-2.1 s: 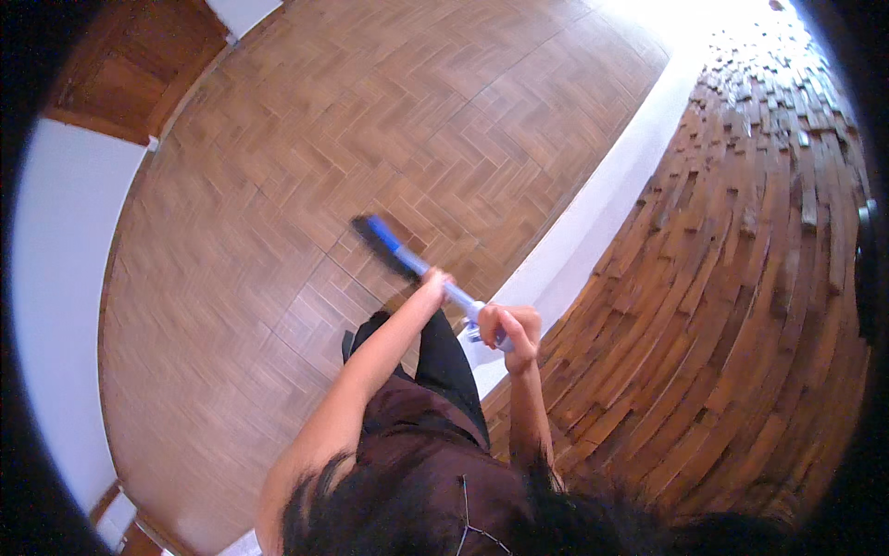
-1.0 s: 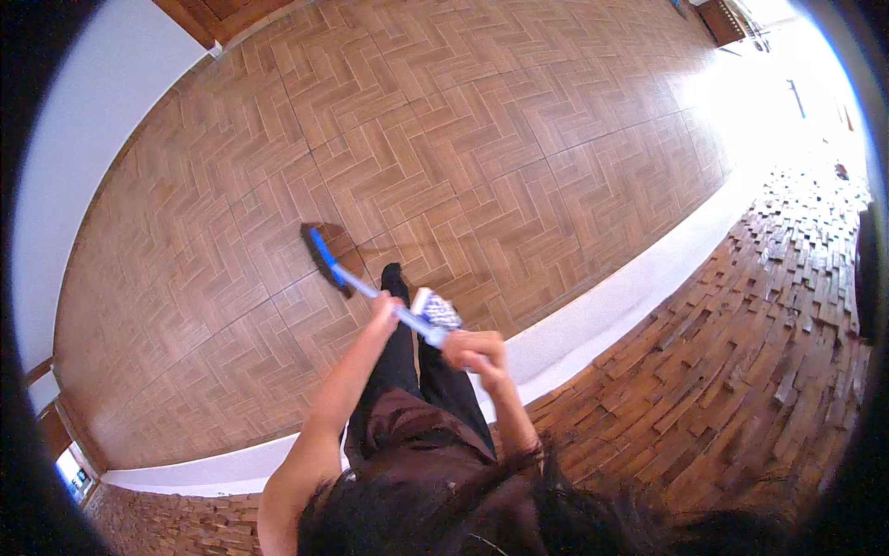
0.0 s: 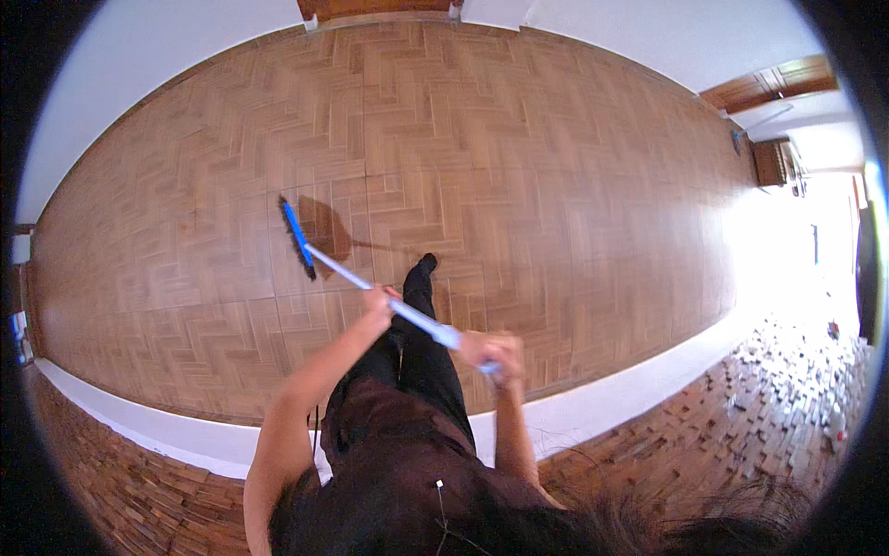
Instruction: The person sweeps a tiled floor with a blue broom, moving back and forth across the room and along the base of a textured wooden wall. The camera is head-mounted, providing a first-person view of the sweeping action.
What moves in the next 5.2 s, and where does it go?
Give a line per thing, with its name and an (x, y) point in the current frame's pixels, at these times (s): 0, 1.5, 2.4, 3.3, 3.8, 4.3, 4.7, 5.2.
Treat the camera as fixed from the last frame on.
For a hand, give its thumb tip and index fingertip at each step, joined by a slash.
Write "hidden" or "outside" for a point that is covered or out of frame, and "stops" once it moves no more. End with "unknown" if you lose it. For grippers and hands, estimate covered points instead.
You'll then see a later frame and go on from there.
blue broom with black bristles: (361, 284) (355, 120) (392, 32) outside outside outside outside outside
left hand: (380, 284)/(388, 290) (373, 163)/(375, 162) (414, 69)/(419, 72) (516, 42)/(521, 44) outside (482, 23)/(480, 29) (540, 6)/(540, 10) (521, 12)/(520, 12)
right hand: (499, 352)/(487, 364) (449, 104)/(432, 125) (508, 3)/(505, 20) outside outside outside outside outside

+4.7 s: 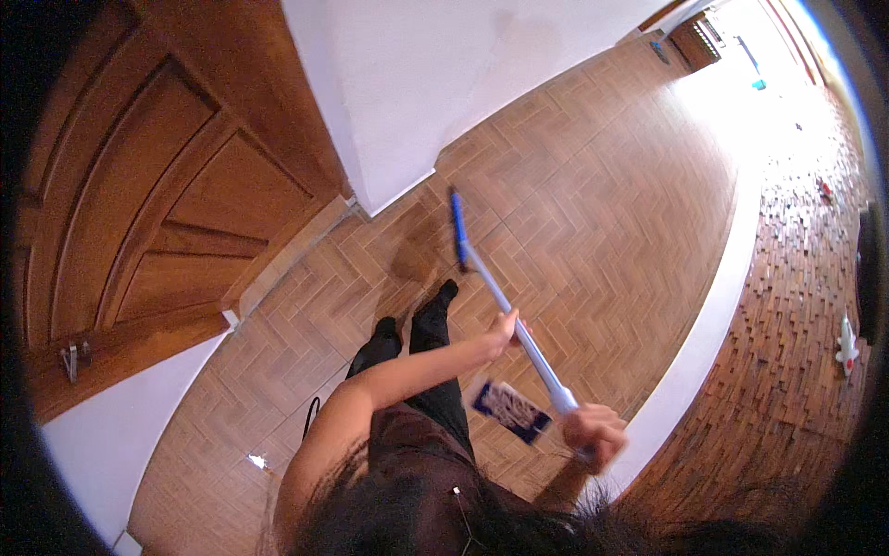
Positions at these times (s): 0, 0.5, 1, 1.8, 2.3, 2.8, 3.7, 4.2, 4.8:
blue broom with black bristles: (500, 300) (476, 255) (583, 192) (575, 129) (569, 124) (598, 107) (636, 157) (617, 227) (627, 172)
left hand: (516, 309)/(522, 322) (474, 278)/(475, 284) (565, 218)/(564, 220) (561, 160)/(561, 164) (558, 162)/(558, 166) (580, 132)/(580, 136) (627, 198)/(627, 203) (596, 275)/(593, 277) (612, 202)/(605, 202)
right hand: (602, 446)/(580, 440) (604, 295)/(591, 314) (611, 237)/(612, 246) (626, 143)/(618, 152) (679, 137)/(670, 143) (660, 141)/(652, 146) (736, 208)/(723, 208) (693, 231)/(689, 238) (672, 234)/(670, 234)

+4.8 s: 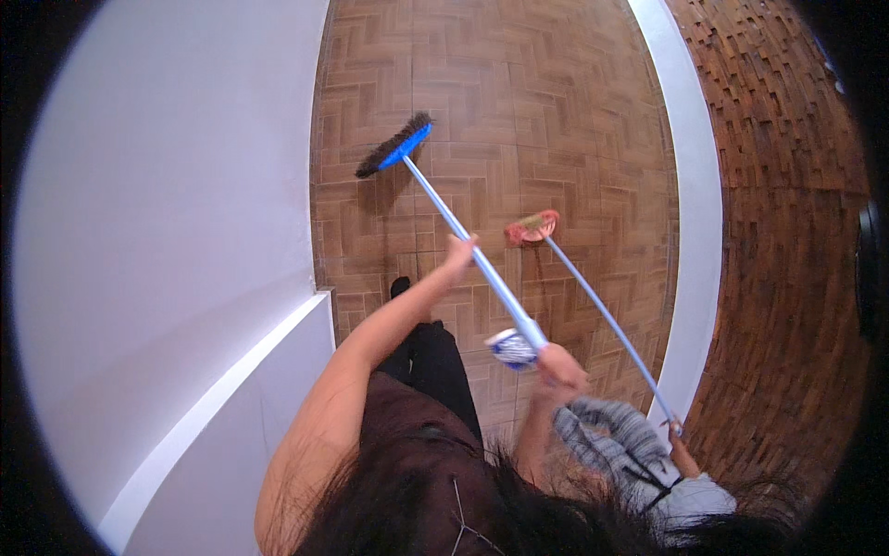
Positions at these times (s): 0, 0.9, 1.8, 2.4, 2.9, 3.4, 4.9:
blue broom with black bristles: (456, 227) (454, 265) (595, 356) (632, 296) (654, 365) (644, 234) (732, 329)
left hand: (477, 239)/(470, 244) (463, 273)/(462, 279) (572, 375)/(575, 372) (602, 299)/(599, 304) (626, 376)/(624, 377) (613, 241)/(606, 242) (709, 340)/(707, 343)
right hand: (550, 364)/(547, 361) (546, 402)/(525, 399) (638, 430)/(622, 432) (677, 405)/(666, 402) (698, 435)/(685, 432) (686, 326)/(676, 326) (772, 390)/(766, 387)

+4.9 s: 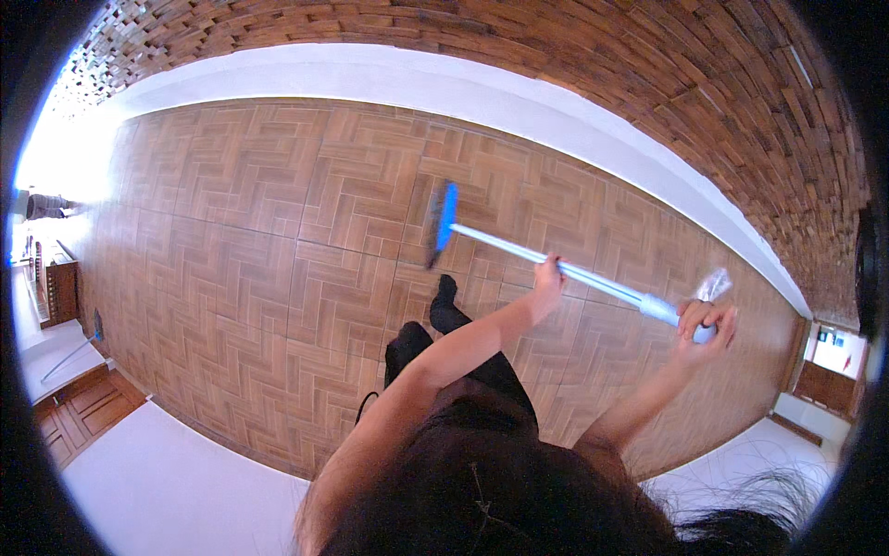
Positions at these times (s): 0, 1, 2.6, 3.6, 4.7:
blue broom with black bristles: (531, 256) (409, 126) (277, 76) (220, 173) (131, 187)
left hand: (548, 251)/(552, 255) (455, 139)/(457, 145) (315, 94)/(319, 95) (268, 177)/(262, 164) (167, 180)/(166, 178)
right hand: (721, 310)/(695, 321) (591, 43)/(580, 63) (294, 18)/(307, 26) (154, 96)/(164, 98) (91, 114)/(98, 115)

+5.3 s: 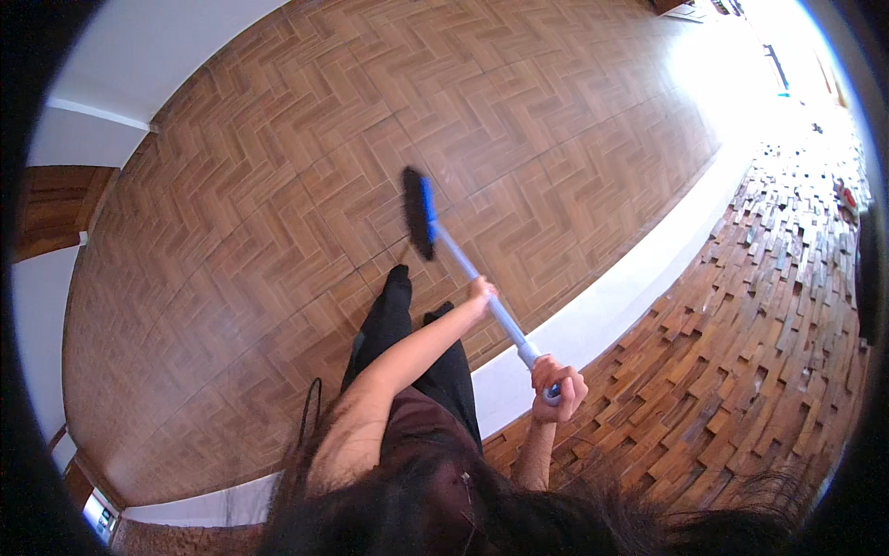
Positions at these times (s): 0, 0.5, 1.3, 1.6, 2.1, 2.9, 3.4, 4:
blue broom with black bristles: (472, 274) (515, 249) (521, 102) (556, 79) (373, 39) (490, 2) outside outside
left hand: (482, 279)/(484, 287) (524, 256)/(529, 267) (520, 140)/(524, 148) (555, 121)/(558, 127) (367, 81)/(370, 84) (509, 52)/(513, 55) (305, 33)/(307, 35) outside
right hand: (568, 379)/(552, 387) (672, 391)/(641, 393) (614, 107)/(600, 125) (626, 76)/(615, 88) (482, 20)/(472, 30) outside outside outside

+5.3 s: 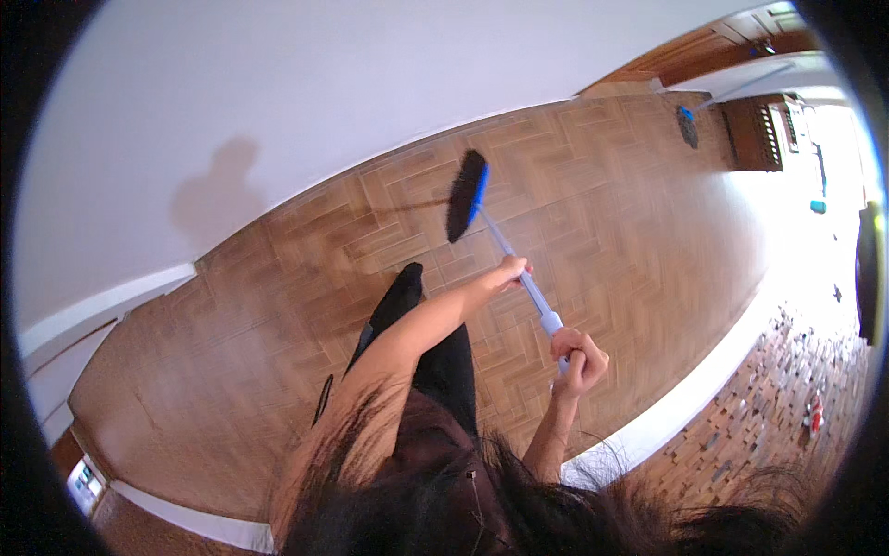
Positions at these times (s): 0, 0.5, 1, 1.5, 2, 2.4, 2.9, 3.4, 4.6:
blue broom with black bristles: (508, 253) (573, 270) (607, 243) (680, 227) (678, 193) (690, 280) (605, 296) (648, 309) (639, 385)
left hand: (525, 264)/(528, 268) (565, 286)/(562, 293) (576, 261)/(574, 267) (648, 248)/(641, 251) (639, 212)/(638, 213) (653, 306)/(648, 306) (534, 313)/(527, 305) (609, 307)/(602, 299) (604, 369)/(599, 370)
right hand: (570, 348)/(561, 347) (665, 407)/(652, 407) (669, 327)/(665, 326) (735, 328)/(726, 331) (716, 236)/(716, 235) (742, 354)/(733, 359) (681, 339)/(677, 330) (640, 365)/(642, 357) (615, 464)/(616, 459)

